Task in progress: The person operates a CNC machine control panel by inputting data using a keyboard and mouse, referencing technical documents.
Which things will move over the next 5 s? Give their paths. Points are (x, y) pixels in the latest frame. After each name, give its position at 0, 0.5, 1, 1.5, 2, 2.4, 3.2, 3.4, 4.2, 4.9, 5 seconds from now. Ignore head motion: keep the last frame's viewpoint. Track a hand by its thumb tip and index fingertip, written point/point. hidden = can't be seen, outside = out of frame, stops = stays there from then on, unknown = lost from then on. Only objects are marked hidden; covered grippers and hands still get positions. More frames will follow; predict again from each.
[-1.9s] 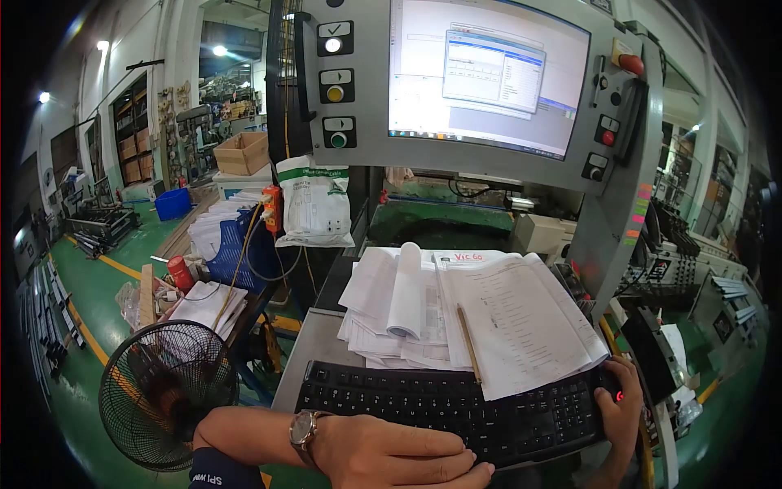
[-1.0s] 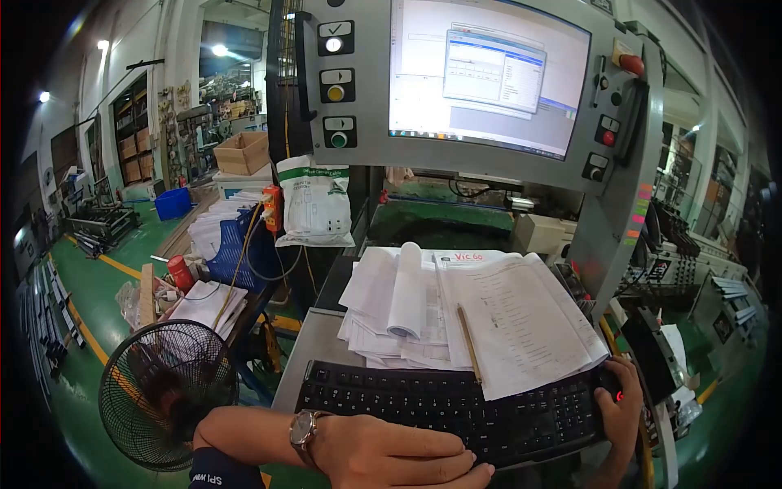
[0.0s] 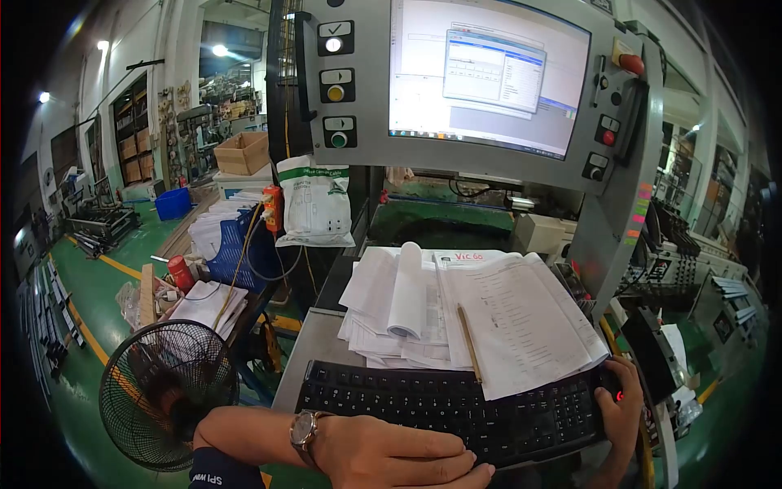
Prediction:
left hand: outside outside outside outside outside outside outside outside outside/(511, 488) outside outside

